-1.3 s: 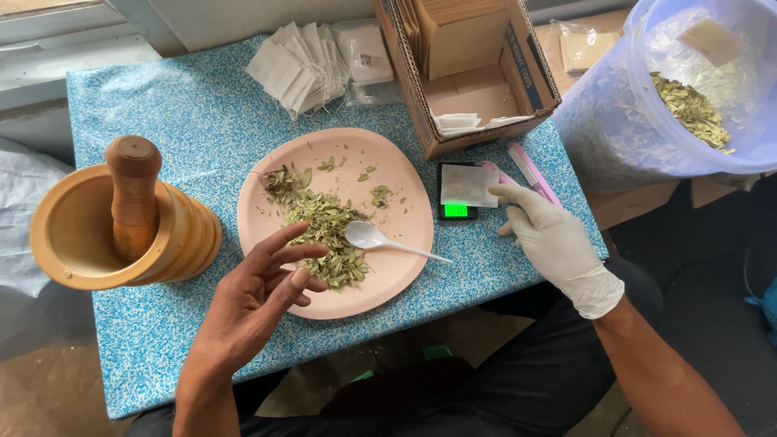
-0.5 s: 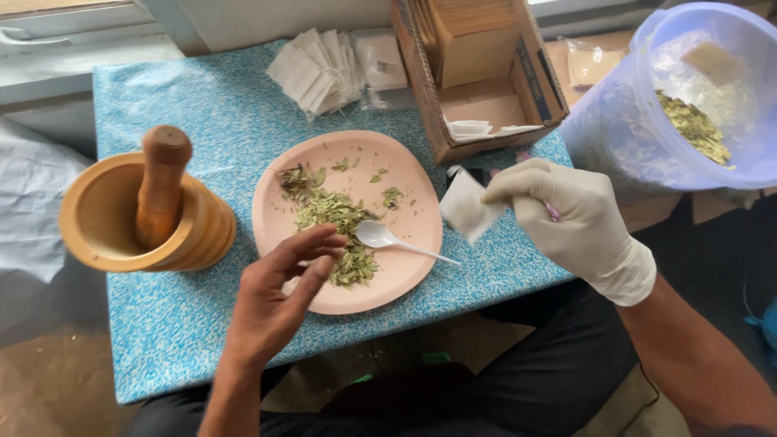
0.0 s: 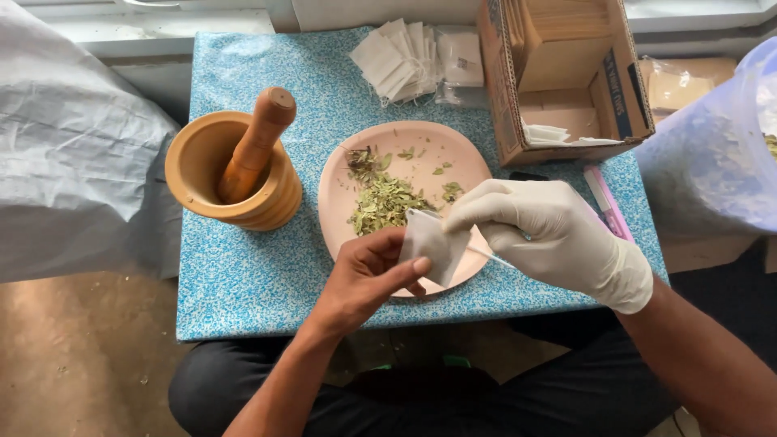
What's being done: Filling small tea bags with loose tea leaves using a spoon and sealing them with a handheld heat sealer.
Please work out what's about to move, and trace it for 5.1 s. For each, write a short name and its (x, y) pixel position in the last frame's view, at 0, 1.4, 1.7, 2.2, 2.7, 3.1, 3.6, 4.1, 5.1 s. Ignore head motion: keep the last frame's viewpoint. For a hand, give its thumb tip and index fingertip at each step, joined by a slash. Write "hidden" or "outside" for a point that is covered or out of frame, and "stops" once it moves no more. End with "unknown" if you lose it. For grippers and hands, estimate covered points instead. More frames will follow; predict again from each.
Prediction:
small white filled tea bag: (433, 248) (402, 224) (398, 214) (344, 191) (361, 201) (384, 211) (432, 238) stops
pink handheld heat sealer: (605, 209) (605, 209) (605, 209) (605, 209) (600, 216) (620, 223) (483, 242) (473, 242) (471, 239)
left hand: (427, 268)/(435, 247) (392, 229)/(405, 208) (384, 228)/(393, 206) (350, 212)/(347, 193) (359, 218)/(364, 204) (378, 225)/(386, 211) (425, 259)/(436, 246) stops
right hand: (489, 216)/(448, 227) (409, 228)/(407, 221) (451, 185)/(441, 176) (451, 255)/(463, 230) (581, 242)/(619, 221) (616, 247)/(630, 214) (495, 275)/(488, 225) (483, 267)/(474, 232) (482, 264)/(471, 227)

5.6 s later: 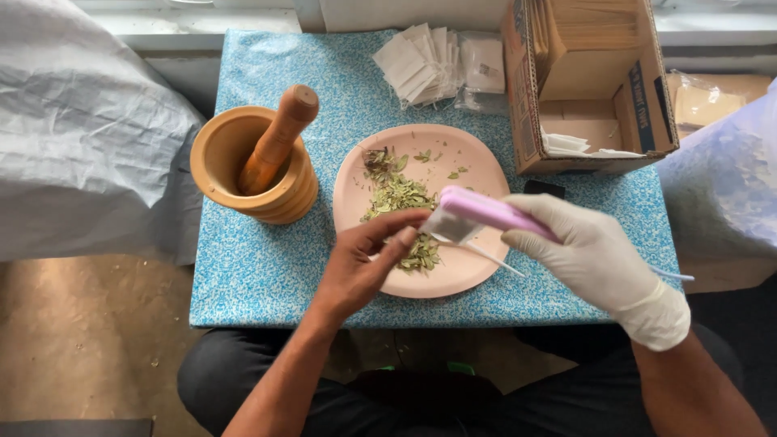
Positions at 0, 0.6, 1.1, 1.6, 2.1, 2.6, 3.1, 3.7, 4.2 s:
small white filled tea bag: (449, 225) (463, 186) (457, 197) (456, 206) (454, 212) (450, 214) (444, 222) (441, 220) (439, 218)
pink handheld heat sealer: (500, 215) (510, 173) (505, 181) (496, 190) (493, 195) (491, 200) (485, 203) stops
left hand: (412, 238)/(428, 214) (436, 191)/(448, 171) (439, 204)/(453, 192) (440, 209)/(456, 202) (440, 212)/(454, 212) (438, 215)/(453, 217) (439, 224)/(450, 225) (445, 235)/(452, 226) (443, 232)/(451, 219)
right hand: (509, 241)/(500, 203) (518, 201)/(503, 163) (512, 205)/(498, 170) (505, 214)/(493, 178) (499, 218)/(489, 181) (498, 224)/(485, 185) stops

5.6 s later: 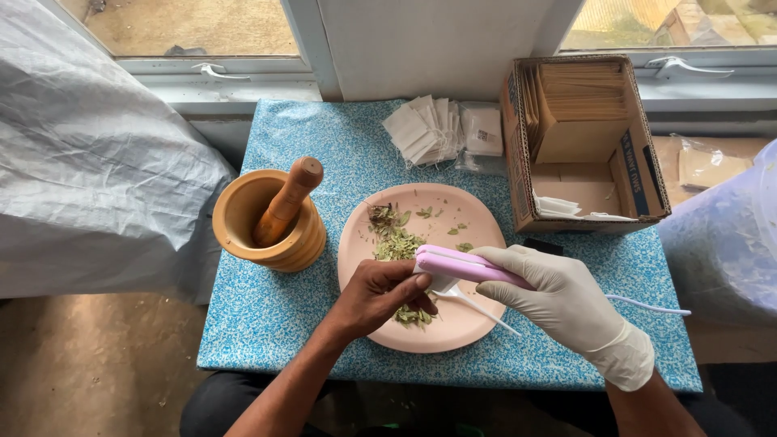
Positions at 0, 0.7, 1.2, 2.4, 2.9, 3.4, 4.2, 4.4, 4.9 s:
small white filled tea bag: (437, 279) (443, 281) (448, 296) (440, 307) (444, 304) (442, 304) (438, 290) (430, 274) (409, 256)
pink handheld heat sealer: (475, 268) (478, 269) (487, 282) (483, 291) (484, 290) (482, 288) (500, 287) (565, 272) (633, 292)
left hand: (427, 281)/(444, 275) (433, 281)/(449, 278) (437, 304)/(455, 304) (436, 295)/(441, 315) (434, 293)/(449, 300) (435, 295)/(449, 300) (430, 290)/(445, 285) (417, 281)/(434, 284) (400, 265)/(416, 262)
right hand: (484, 290)/(474, 254) (478, 282)/(475, 247) (493, 303)/(482, 265) (485, 308)/(483, 273) (484, 307)/(481, 270) (483, 302)/(478, 266) (499, 310)/(500, 260) (568, 306)/(575, 244) (622, 312)/(647, 288)

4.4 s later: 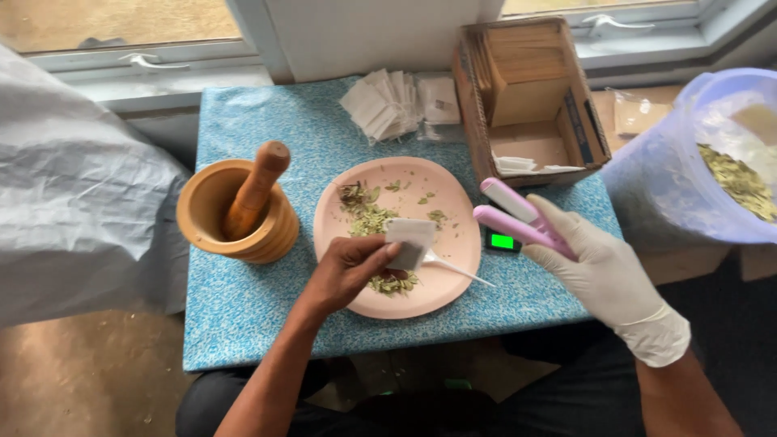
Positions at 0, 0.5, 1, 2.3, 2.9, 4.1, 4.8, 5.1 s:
small white filled tea bag: (408, 243) (386, 229) (387, 229) (412, 244) (518, 157) (554, 166) (549, 165) (544, 165)
pink handheld heat sealer: (528, 223) (586, 234) (576, 233) (583, 245) stops
left hand: (397, 251)/(412, 253) (379, 238)/(393, 234) (379, 237)/(394, 239) (402, 256)/(411, 263) (379, 234)/(388, 206) (373, 235)/(384, 217) (373, 233)/(384, 218) (365, 229)/(375, 212)
right hand: (534, 253)/(534, 197) (580, 253)/(598, 229) (563, 252)/(594, 232) (400, 249)/(393, 218) (536, 140)/(529, 139) (555, 160)/(562, 165) (554, 154)/(553, 162) (552, 153)/(552, 148)

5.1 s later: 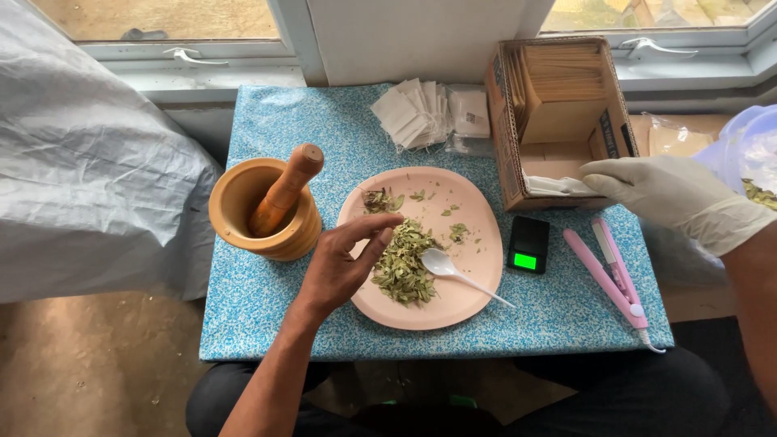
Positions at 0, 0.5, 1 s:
left hand: (391, 236)/(403, 220) (390, 231)/(392, 227) (392, 226)/(388, 231)
right hand: (586, 174)/(585, 169) (571, 176)/(564, 164) (457, 295)/(445, 293)

